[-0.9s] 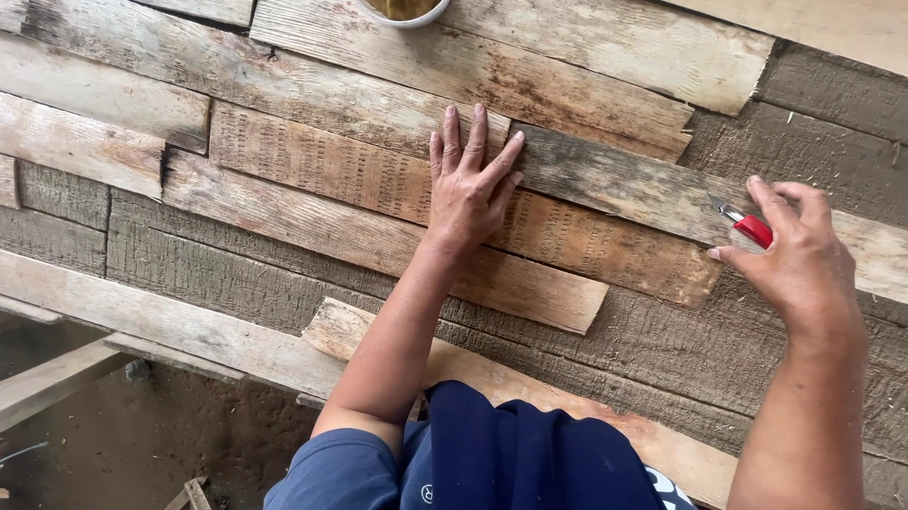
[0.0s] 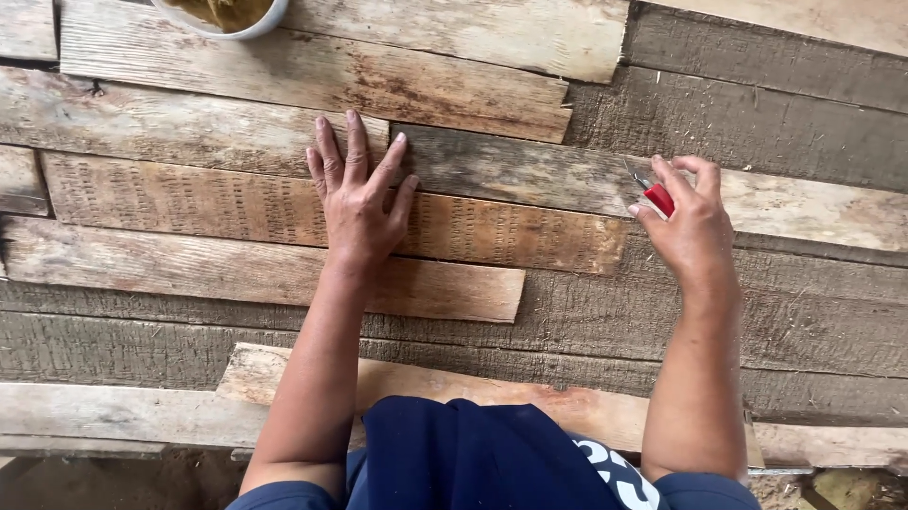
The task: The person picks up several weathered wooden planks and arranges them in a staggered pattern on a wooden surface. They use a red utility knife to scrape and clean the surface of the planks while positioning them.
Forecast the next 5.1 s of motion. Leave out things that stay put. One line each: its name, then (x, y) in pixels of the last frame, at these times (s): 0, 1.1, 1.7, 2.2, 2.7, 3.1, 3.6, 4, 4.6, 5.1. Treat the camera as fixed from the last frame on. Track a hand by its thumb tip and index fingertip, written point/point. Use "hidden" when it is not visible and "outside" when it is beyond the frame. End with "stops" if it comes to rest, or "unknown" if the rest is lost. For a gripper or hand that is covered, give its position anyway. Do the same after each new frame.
red utility knife: (655, 195) (650, 282) (566, 409) (531, 458) (548, 455) outside (772, 420) (810, 322) (894, 323) (891, 207)
long pale tan wooden plank: (492, 398) (492, 398) (520, 388) (496, 342) (490, 397) (497, 417) (712, 428) (743, 349) (811, 322) outside
left hand: (414, 177)/(406, 138) (405, 194)/(397, 153) (451, 406)/(454, 361) (375, 394)/(385, 342) (363, 445)/(363, 377) (417, 420)/(450, 403) (563, 397)/(585, 375) (487, 322)/(490, 277) (576, 277)/(575, 260) (658, 109)/(654, 85)
right hand: (636, 214)/(656, 165) (623, 296)/(636, 268) (556, 455)/(548, 394) (521, 494)/(514, 415) (527, 482)/(539, 407) (544, 498)/(550, 474) (739, 434)/(752, 407) (779, 336)/(785, 331) (839, 352)/(866, 285) (850, 228)/(880, 149)

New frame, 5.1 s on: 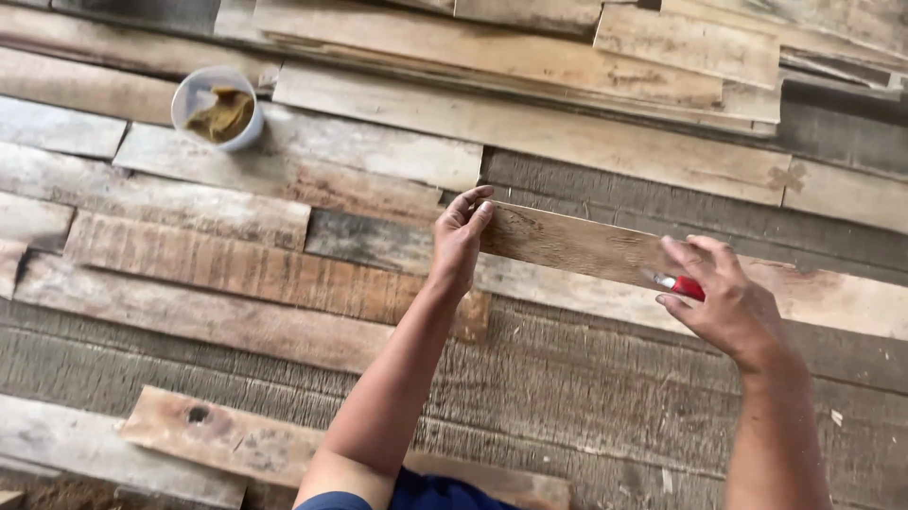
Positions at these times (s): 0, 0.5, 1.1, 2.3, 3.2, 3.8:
red utility knife: (684, 286) (670, 226) (660, 215) (718, 219) (717, 225) (543, 387)
long pale tan wooden plank: (702, 272) (674, 207) (658, 201) (699, 208) (693, 206) (663, 202)
left hand: (490, 205)/(491, 190) (570, 217)/(563, 172) (559, 211)/(556, 169) (559, 211)/(562, 174) (565, 208)/(565, 172) (569, 204)/(561, 165)
right hand: (660, 304)/(665, 243) (656, 243)/(652, 195) (645, 233)/(642, 186) (709, 227)/(720, 200) (726, 233)/(728, 208) (533, 401)/(544, 366)

